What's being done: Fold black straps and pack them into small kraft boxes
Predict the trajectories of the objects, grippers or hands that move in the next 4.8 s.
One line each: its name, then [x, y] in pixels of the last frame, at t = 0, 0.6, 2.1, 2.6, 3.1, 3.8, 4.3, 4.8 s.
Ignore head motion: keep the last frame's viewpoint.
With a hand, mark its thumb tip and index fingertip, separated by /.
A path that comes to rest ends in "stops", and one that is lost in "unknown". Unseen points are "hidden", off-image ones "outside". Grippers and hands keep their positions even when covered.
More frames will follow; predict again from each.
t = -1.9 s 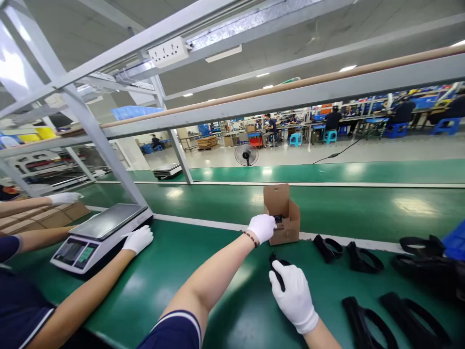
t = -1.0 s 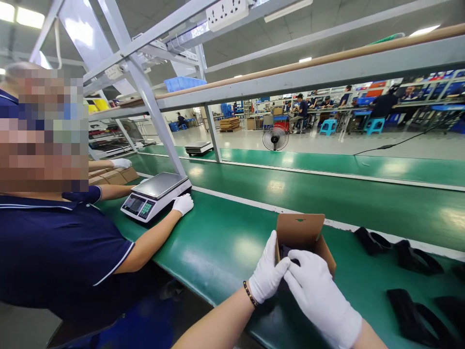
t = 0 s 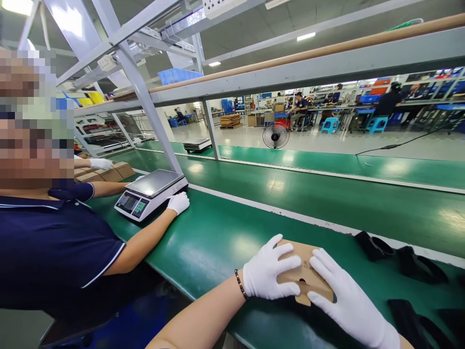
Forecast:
small kraft box: [304, 271] [298, 267] [276, 254] [206, 232] [158, 174] stops
black strap: [416, 327] [416, 327] [416, 327] [416, 327] [416, 327] [307, 247] [308, 255] [317, 256]
left hand: [302, 295]/[299, 266] [289, 271]/[293, 253] [271, 243]/[264, 223] [219, 229]/[225, 219] [308, 267]/[306, 250] [293, 244]/[299, 236] [296, 248]/[303, 246] [305, 244]/[306, 247]
right hand: [314, 291]/[314, 260] [321, 288]/[310, 274] [307, 270]/[304, 254] [298, 266]/[292, 260] [322, 272]/[316, 264] [302, 253]/[303, 248] [302, 256]/[301, 247] [327, 249]/[315, 245]

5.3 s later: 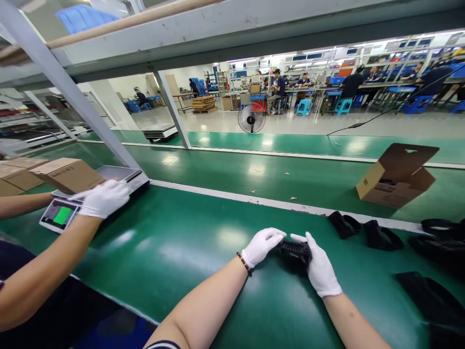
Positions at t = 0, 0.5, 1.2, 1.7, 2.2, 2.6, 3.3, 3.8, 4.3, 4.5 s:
small kraft box: [396, 178] [396, 178] [396, 178] [396, 178] [396, 178] [322, 170] [286, 228] [251, 348] [270, 309] [277, 289]
black strap: [294, 252] [293, 251] [286, 243] [283, 247] [288, 242] [291, 241] [283, 262] [280, 268] [276, 273] [285, 270]
left hand: [283, 236]/[285, 240] [284, 235]/[282, 241] [276, 230]/[281, 231] [273, 231]/[279, 233] [274, 228]/[276, 219] [294, 186]/[295, 173] [254, 227]/[253, 227] [254, 286]/[239, 242] [256, 257]/[253, 229] [274, 266]/[254, 225]
right hand: [306, 235]/[291, 237] [307, 234]/[292, 232] [294, 242]/[292, 230] [278, 257]/[279, 240] [278, 251]/[279, 240] [283, 246]/[281, 237] [280, 270]/[277, 258] [253, 265]/[251, 263] [312, 264]/[310, 237] [299, 255]/[303, 229]

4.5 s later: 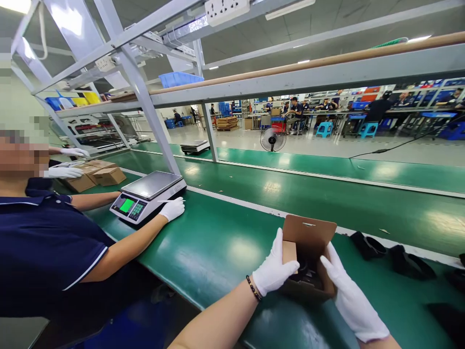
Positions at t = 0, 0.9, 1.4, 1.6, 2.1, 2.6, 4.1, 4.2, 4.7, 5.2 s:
small kraft box: [308, 262] [315, 273] [307, 264] [306, 261] [305, 261] [289, 258] [180, 176] stops
black strap: hidden hidden hidden hidden hidden outside [326, 242] [322, 242] [317, 246] [317, 249]
left hand: [297, 268]/[279, 231] [306, 293]/[305, 262] [294, 273]/[299, 258] [296, 273]/[286, 239] [297, 272]/[283, 239] [278, 253]/[280, 235] [300, 248]/[304, 245] [301, 248]/[306, 246] [305, 256]/[310, 250] [309, 258]/[310, 252]
right hand: [321, 261]/[325, 239] [318, 291]/[319, 262] [323, 294]/[313, 283] [314, 292]/[304, 280] [311, 284]/[307, 268] [304, 281]/[302, 262] [310, 252]/[310, 246] [309, 253]/[309, 247] [311, 256]/[308, 249] [313, 257]/[313, 249]

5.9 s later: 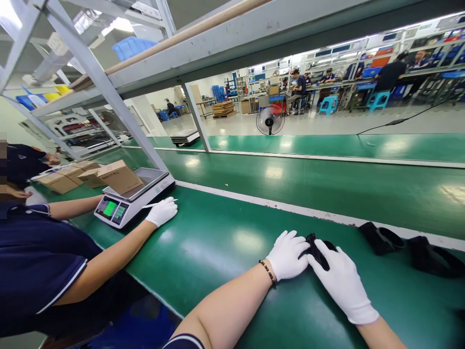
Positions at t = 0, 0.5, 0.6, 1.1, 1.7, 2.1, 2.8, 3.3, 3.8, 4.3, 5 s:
small kraft box: hidden hidden hidden outside outside outside outside outside outside outside [347, 208]
black strap: [318, 250] [318, 250] [318, 251] [318, 249] [318, 249] [320, 249] [319, 249] [318, 250] [320, 249] [322, 247] [338, 243]
left hand: [308, 256]/[311, 248] [308, 256]/[312, 248] [309, 256]/[311, 247] [309, 256]/[312, 247] [309, 257]/[312, 246] [308, 257]/[311, 246] [307, 256]/[310, 246] [306, 256]/[311, 246] [290, 241]/[298, 233] [324, 203]/[332, 186] [299, 215]/[297, 215]
right hand: [312, 255]/[314, 241] [310, 255]/[314, 241] [310, 255]/[314, 241] [311, 255]/[315, 241] [311, 254]/[314, 240] [310, 255]/[312, 240] [310, 254]/[312, 241] [310, 255]/[311, 242] [310, 256]/[311, 242] [313, 253]/[310, 246] [328, 254]/[336, 247]

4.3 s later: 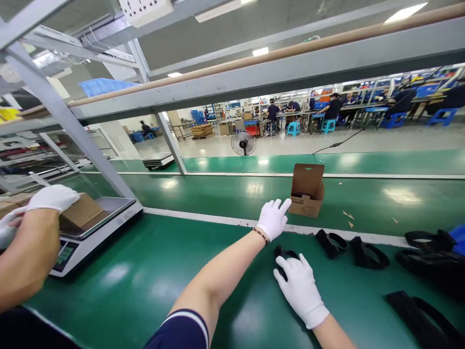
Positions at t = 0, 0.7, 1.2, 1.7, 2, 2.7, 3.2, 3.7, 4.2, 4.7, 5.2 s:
small kraft box: [307, 193] [274, 222] [193, 348] [202, 337] [228, 309] [220, 337] [214, 340] [211, 341] [203, 343] [220, 326] [128, 331]
black strap: [285, 260] [293, 254] [249, 280] [255, 293] [263, 286] hidden hidden hidden hidden hidden hidden
left hand: [285, 218]/[289, 201] [264, 232]/[263, 231] [230, 314]/[233, 297] [225, 287]/[232, 258] [256, 295]/[239, 249] [262, 334]/[264, 295] [249, 307]/[262, 293] [254, 302]/[245, 259] [254, 302]/[248, 261] [231, 276]/[229, 250] [197, 270]/[202, 265]
right hand: [279, 267]/[277, 261] [287, 266]/[291, 258] [244, 301]/[243, 284] [289, 297]/[283, 269] [270, 285]/[286, 255] [281, 324]/[276, 288] [282, 322]/[273, 301] [273, 336]/[262, 327] [266, 331]/[258, 321] [279, 288]/[279, 269] [286, 273]/[287, 259]

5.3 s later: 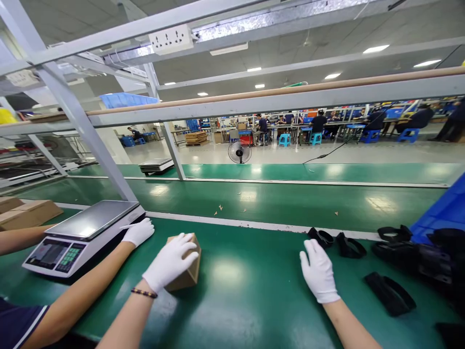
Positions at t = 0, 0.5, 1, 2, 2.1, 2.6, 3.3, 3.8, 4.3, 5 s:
small kraft box: [183, 262] [138, 200] stops
black strap: [320, 238] [319, 236] [285, 246] stops
left hand: [191, 253]/[194, 249] [263, 268]/[261, 253] [277, 250]/[284, 255] [276, 247]/[275, 240] [279, 249]/[280, 242] [275, 246]/[278, 241] [272, 243]/[276, 239] stops
right hand: [301, 252]/[303, 242] [317, 240]/[315, 234] [287, 253]/[285, 241] [284, 256]/[280, 249] stops

